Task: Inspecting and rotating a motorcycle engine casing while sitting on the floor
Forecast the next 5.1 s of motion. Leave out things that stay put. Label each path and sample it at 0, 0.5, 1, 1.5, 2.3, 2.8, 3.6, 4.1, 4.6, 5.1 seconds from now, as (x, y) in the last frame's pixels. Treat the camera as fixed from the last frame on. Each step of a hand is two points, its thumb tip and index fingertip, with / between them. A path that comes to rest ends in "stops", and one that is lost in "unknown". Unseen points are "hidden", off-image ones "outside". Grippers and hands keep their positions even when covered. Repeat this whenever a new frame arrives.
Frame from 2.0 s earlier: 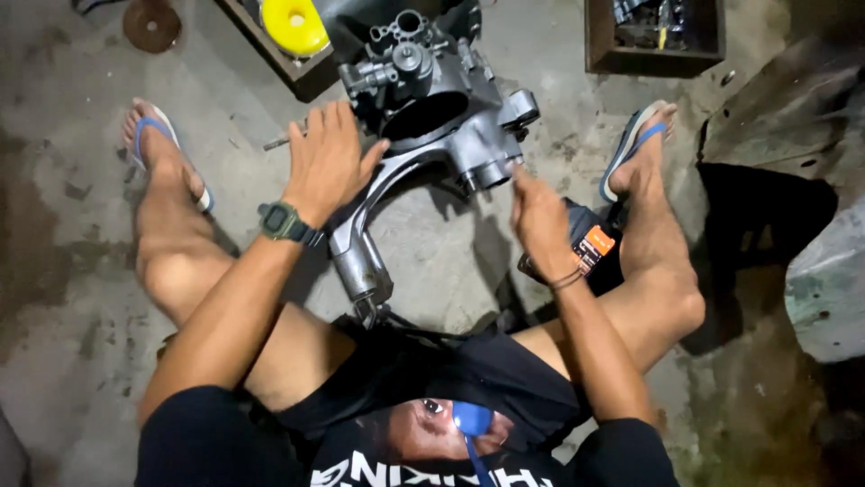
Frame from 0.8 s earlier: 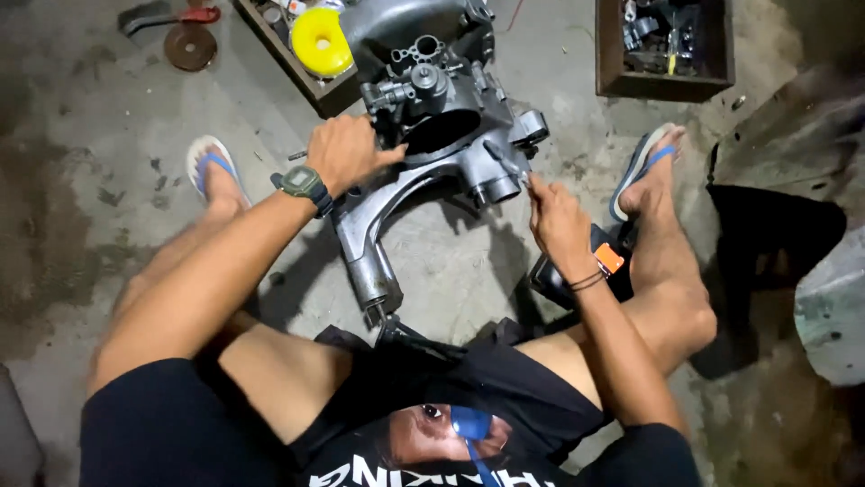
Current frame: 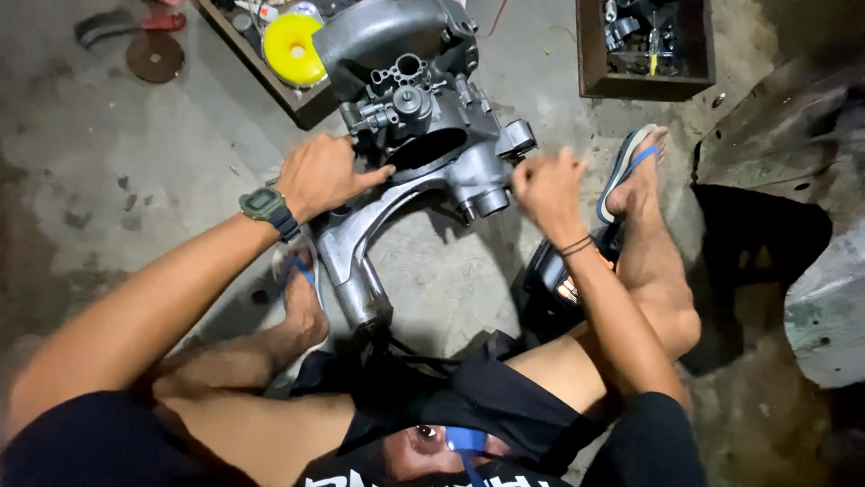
small cleaning brush with blue-tipped handle: (527, 165) (530, 180) (535, 174) (516, 184) (519, 177) (523, 171) (530, 167) (502, 164) (520, 167) (526, 173)
right hand: (521, 168)/(528, 179) (532, 171)/(539, 186) (514, 169)/(539, 190) (501, 174)/(529, 186) (506, 169)/(533, 183) (506, 168)/(529, 181) (520, 161)/(517, 164) (484, 160)/(505, 162) (499, 163)/(520, 169) (504, 166)/(513, 174)

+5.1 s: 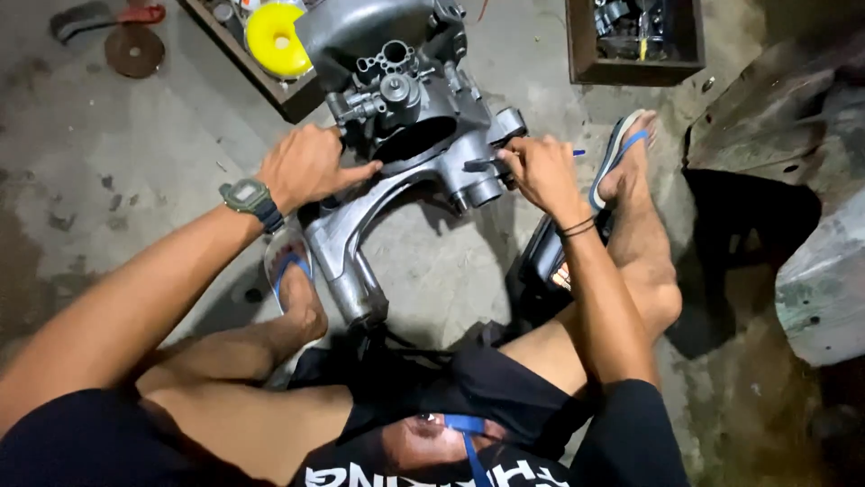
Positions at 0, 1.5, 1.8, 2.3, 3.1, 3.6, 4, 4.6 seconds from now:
small cleaning brush with blue-tipped handle: (518, 161) (527, 150) (522, 144) (512, 141) (512, 157) (510, 170) (528, 153) (525, 150)
right hand: (495, 155)/(504, 162) (485, 155)/(511, 151) (481, 150)/(506, 148) (469, 151)/(493, 145) (474, 161)/(497, 160) (477, 166)/(500, 163) (489, 153)/(514, 154) (483, 154)/(505, 154)

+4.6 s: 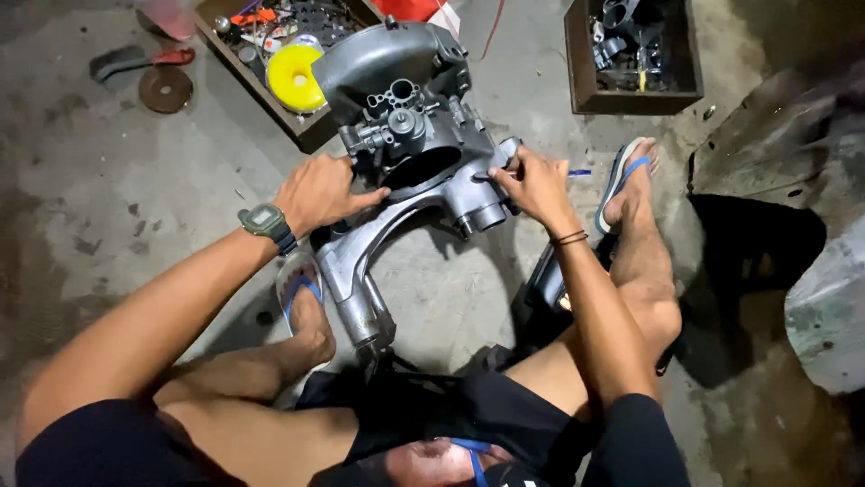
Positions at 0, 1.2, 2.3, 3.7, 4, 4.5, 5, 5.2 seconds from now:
small cleaning brush with blue-tipped handle: (527, 174) (517, 190) (526, 170) (525, 177) (519, 195) (505, 193) (501, 201) (488, 211)
right hand: (487, 179)/(508, 179) (481, 188)/(502, 189) (483, 176)/(503, 174) (487, 175)/(501, 177) (488, 179)/(494, 178) (485, 183)/(498, 187) (474, 191)/(487, 186) (470, 194)/(479, 189)

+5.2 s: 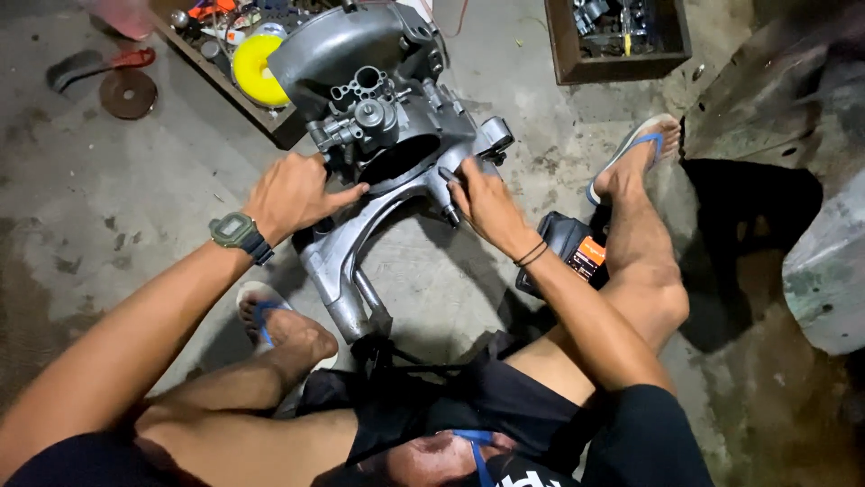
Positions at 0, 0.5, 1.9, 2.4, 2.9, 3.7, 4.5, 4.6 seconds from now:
small cleaning brush with blue-tipped handle: (473, 199) (483, 199) (493, 191) (492, 198) (493, 204) (498, 194) (488, 206) (497, 194)
right hand: (453, 183)/(462, 177) (456, 185)/(463, 181) (466, 182)/(479, 181) (463, 183)/(475, 182) (469, 187)/(480, 181) (469, 182)/(480, 178) (459, 194)/(470, 192) (469, 182)/(481, 179)

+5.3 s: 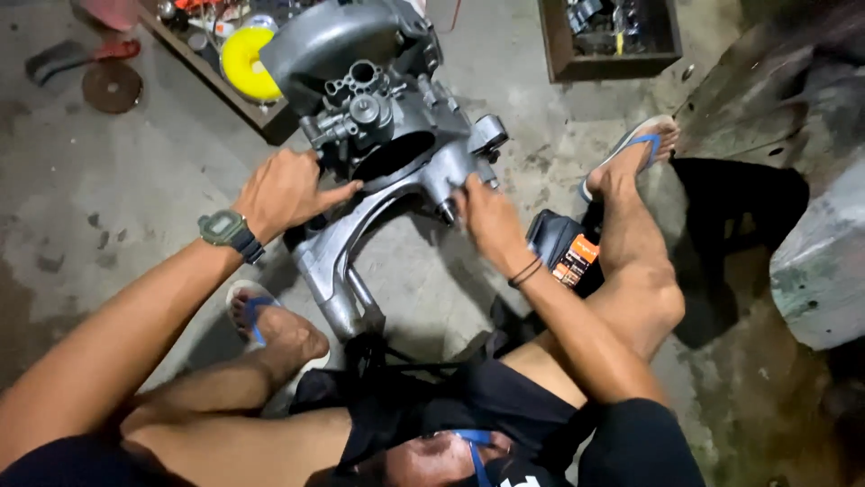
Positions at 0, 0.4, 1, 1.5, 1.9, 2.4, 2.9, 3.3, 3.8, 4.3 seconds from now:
small cleaning brush with blue-tipped handle: (484, 216) (478, 214) (485, 192) (479, 209) (482, 195) (477, 211) (490, 189) (479, 209) (491, 187) (490, 193)
right hand: (457, 188)/(468, 185) (451, 196)/(461, 192) (455, 180)/(466, 175) (451, 181)/(460, 180) (452, 182)/(463, 179) (449, 183)/(461, 185) (455, 173)/(468, 173) (446, 183)/(456, 185) (457, 170)/(466, 172) (454, 175)/(466, 173)

